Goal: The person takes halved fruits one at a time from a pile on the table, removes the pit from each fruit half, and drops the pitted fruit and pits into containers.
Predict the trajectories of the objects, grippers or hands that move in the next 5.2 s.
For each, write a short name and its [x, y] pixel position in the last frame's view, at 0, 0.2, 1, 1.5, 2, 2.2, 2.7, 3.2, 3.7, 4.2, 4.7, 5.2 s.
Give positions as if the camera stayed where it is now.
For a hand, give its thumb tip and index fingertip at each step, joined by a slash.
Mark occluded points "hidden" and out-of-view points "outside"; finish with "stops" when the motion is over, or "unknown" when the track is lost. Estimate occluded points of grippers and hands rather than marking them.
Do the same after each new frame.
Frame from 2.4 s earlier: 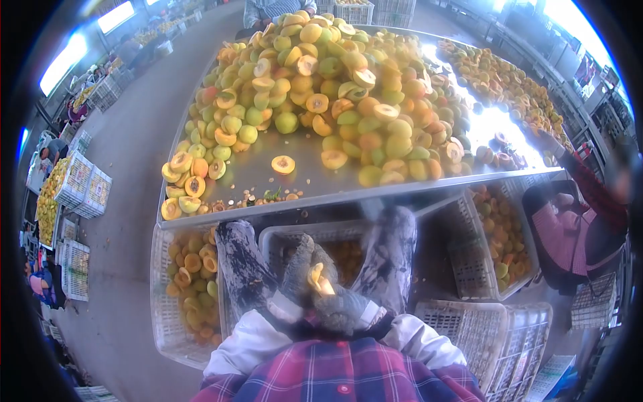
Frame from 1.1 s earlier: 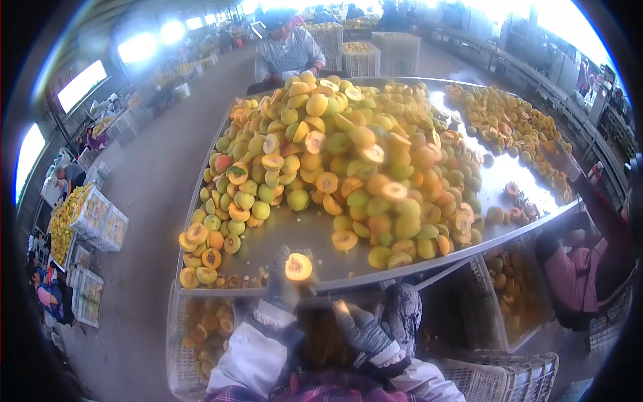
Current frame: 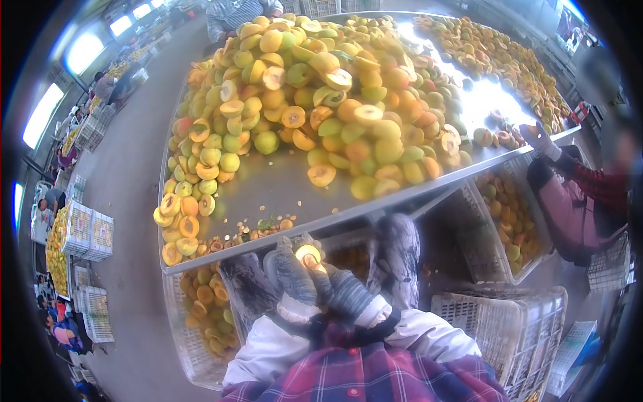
small pitting knife: [313, 263] [316, 260] [330, 275] [307, 294] [315, 301] [306, 288] [305, 300] [306, 314] [330, 281] [312, 295] [318, 282] [323, 280]
yellow peach half: [307, 256] [311, 254] [317, 261] [312, 280] [297, 272] [302, 278] [312, 276] hidden hidden hidden hidden hidden
yellow-orange peach half: [321, 175] [321, 175] [321, 175] [321, 175] [321, 175] [321, 175] [321, 175] [321, 175] [333, 180] [305, 257] [300, 278] [316, 275]
left hand: [285, 239]/[306, 241] [292, 232]/[315, 239] [307, 234]/[323, 233] [287, 254]/[326, 271] [259, 243]/[301, 252] [266, 252]/[305, 260] [276, 255]/[305, 250] [205, 285]/[199, 282] [337, 177]/[316, 160] [290, 238]/[311, 240] [296, 267]/[303, 256] [298, 267]/[311, 256]
right hand: [311, 309]/[310, 260] [315, 271]/[314, 278] [325, 273]/[312, 298] [317, 310]/[303, 298] [332, 308]/[319, 305] [311, 293]/[303, 304] [322, 322]/[308, 306] [322, 322]/[328, 321] [354, 282]/[342, 278] [329, 306]/[318, 300] [331, 301]/[322, 280] [326, 298]/[320, 277]

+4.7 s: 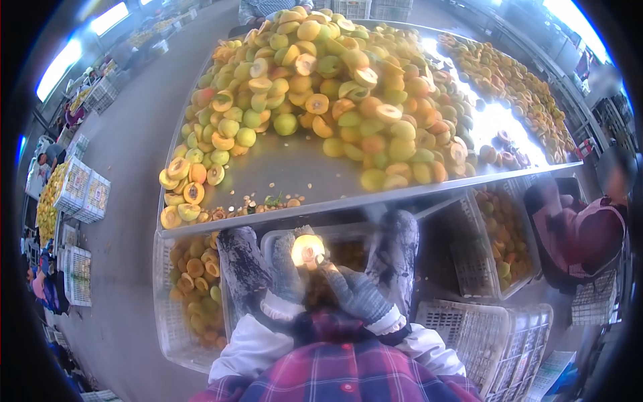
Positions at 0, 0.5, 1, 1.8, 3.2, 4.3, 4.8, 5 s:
small pitting knife: [321, 260] [326, 259] [335, 261] [333, 277] [331, 260] [337, 236] stops
yellow-orange peach half: [307, 251] [325, 250] [345, 247] [346, 259] hidden hidden hidden hidden
yellow-green peach half: [334, 147] [334, 147] [334, 147] [334, 147] [298, 162] [334, 228] stops
left hand: [304, 241]/[311, 232] [307, 240]/[319, 233] [326, 228]/[342, 233] [318, 215]/[347, 238] [286, 140]/[304, 149] [343, 225]/[338, 214] [330, 226]/[328, 218] [331, 226]/[329, 217]
right hand: [331, 282]/[326, 259] [326, 279]/[323, 257] [340, 263]/[328, 278] [337, 296]/[320, 286] [331, 265]/[324, 261] [336, 237]/[328, 258] [326, 274]/[331, 237] [333, 255]/[329, 249]

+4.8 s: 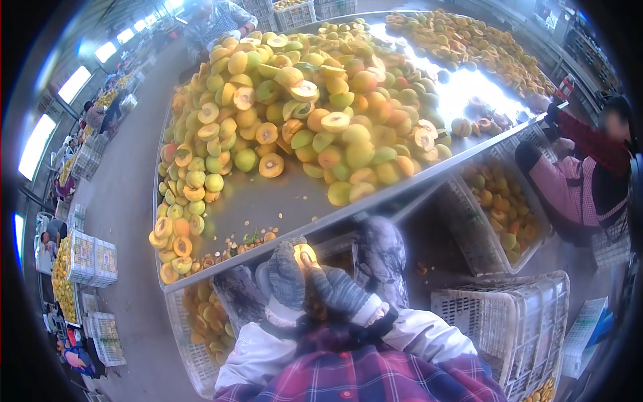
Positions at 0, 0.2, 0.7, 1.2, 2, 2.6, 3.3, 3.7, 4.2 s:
small pitting knife: [307, 261] [307, 261] [308, 270] [308, 273] [315, 268] [319, 268] [317, 272] [310, 279] hidden
yellow-green peach half: [304, 255] [305, 256] [305, 266] [302, 271] [313, 263] [324, 260] [319, 261] [311, 271] [304, 266]
left hand: [299, 255]/[296, 248] [300, 254]/[297, 246] [305, 265]/[306, 259] [302, 263]/[305, 258] [306, 260]/[304, 252] [322, 250]/[323, 247] [298, 228]/[317, 240] [291, 229]/[320, 255] [296, 237]/[302, 244]
right hand: [305, 302]/[306, 263] [303, 285]/[305, 277] [309, 276]/[303, 290] [300, 314]/[311, 262] [320, 267]/[313, 284] [328, 277]/[313, 279] [318, 281]/[312, 282] [315, 286]/[298, 291] [314, 295]/[303, 285]

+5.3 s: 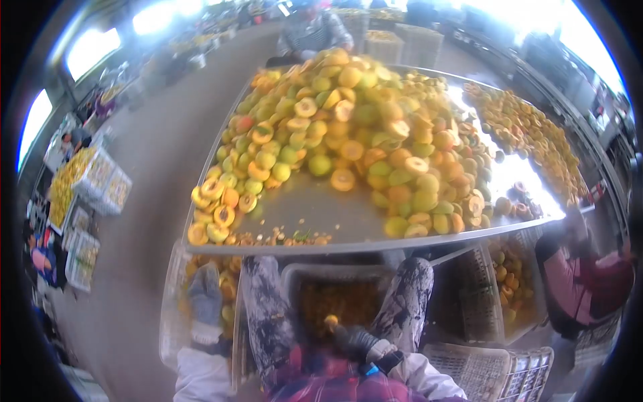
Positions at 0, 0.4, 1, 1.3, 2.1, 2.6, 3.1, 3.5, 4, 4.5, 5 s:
small pitting knife: [333, 324] [336, 310] [363, 293] [326, 319] [345, 294] [357, 292] [355, 298] [365, 293] [336, 303] [332, 331] [356, 303]
orange peach half: [343, 180] [343, 180] [340, 229] [322, 272] [339, 287] [360, 280] [362, 287] [363, 282] [344, 294] hidden hidden
left hand: [208, 264]/[214, 262] [342, 179]/[328, 167] [345, 215]/[353, 219] [305, 253]/[325, 253] [332, 272]/[337, 266] [354, 259]/[360, 261] [369, 259]/[369, 278] [367, 269]/[369, 268] [336, 269]/[350, 272] [227, 269]/[221, 264] [358, 156]/[353, 137]
right hand: [335, 330]/[328, 323] [340, 318]/[330, 312] [368, 305]/[352, 301] [330, 327]/[323, 320] [342, 305]/[342, 295] [352, 310]/[353, 290] [348, 309]/[342, 308] [362, 307]/[350, 312] [332, 323]/[328, 302] [333, 336]/[339, 336] [357, 298]/[354, 307]

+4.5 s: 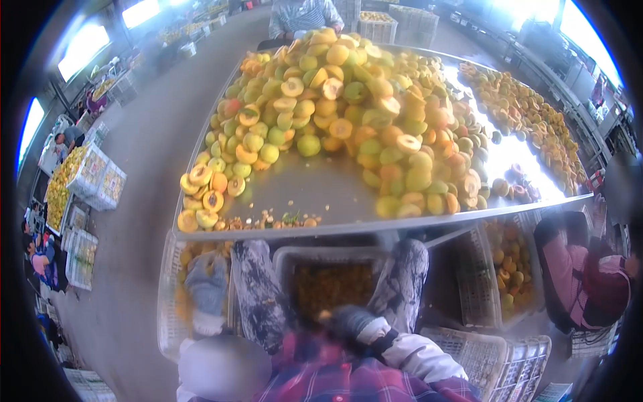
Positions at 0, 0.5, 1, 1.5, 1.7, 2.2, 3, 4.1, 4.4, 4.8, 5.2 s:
small pitting knife: [325, 316] [346, 286] [328, 287] [325, 272] [328, 264] [337, 267] [341, 269] [349, 284] [339, 291] [336, 296] [334, 301]
orange peach half: [341, 129] [346, 128] [314, 204] [311, 253] [322, 258] [341, 255] [331, 264] [351, 277] [350, 282] [346, 285] [342, 293]
left hand: [215, 254]/[209, 250] [348, 135]/[342, 115] [311, 187]/[324, 192] [292, 233]/[310, 233] [321, 254]/[313, 239] [342, 256]/[325, 237] [322, 244]/[326, 249] [351, 244]/[351, 254] [338, 239]/[355, 257] [333, 243]/[356, 265] [348, 255]/[350, 267]
right hand: [325, 321]/[332, 321] [347, 281]/[345, 291] [335, 294]/[324, 291] [331, 286]/[323, 277] [332, 283]/[330, 263] [337, 278]/[333, 268] [338, 276]/[325, 284] [349, 288]/[340, 299] [336, 299]/[328, 304] [331, 320]/[325, 297] [330, 318]/[326, 307]

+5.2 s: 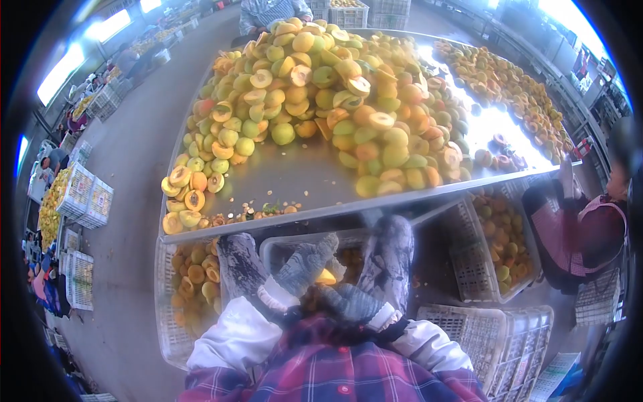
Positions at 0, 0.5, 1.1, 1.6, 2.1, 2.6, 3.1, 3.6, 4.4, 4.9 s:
small pitting knife: [320, 285] [316, 289] [312, 292] [321, 275] [327, 266] [305, 238] [313, 250] [328, 264] [323, 267] [320, 269]
orange peach half: [325, 276] [300, 251] [237, 260] hidden hidden hidden hidden hidden hidden hidden
green-skinned peach half: [282, 133] [282, 133] [282, 133] [284, 133] [281, 160] [292, 237] [308, 246] [315, 270] [324, 264] [324, 256]
left hand: [325, 236]/[330, 248] [280, 218]/[304, 231] [210, 233]/[231, 235] [289, 147]/[275, 127] [287, 147]/[285, 143] [287, 212]/[293, 209] [297, 239]/[290, 224] [318, 256]/[322, 251] [322, 232]/[332, 253] [312, 230]/[328, 221]
right hand: [317, 303]/[313, 293] [320, 305]/[307, 293] [317, 306]/[310, 300] [320, 281]/[313, 277] [331, 276]/[324, 262] [315, 256]/[304, 235] [314, 260]/[315, 256] [325, 263]/[328, 279] [319, 281]/[307, 281] [320, 287]/[310, 274]

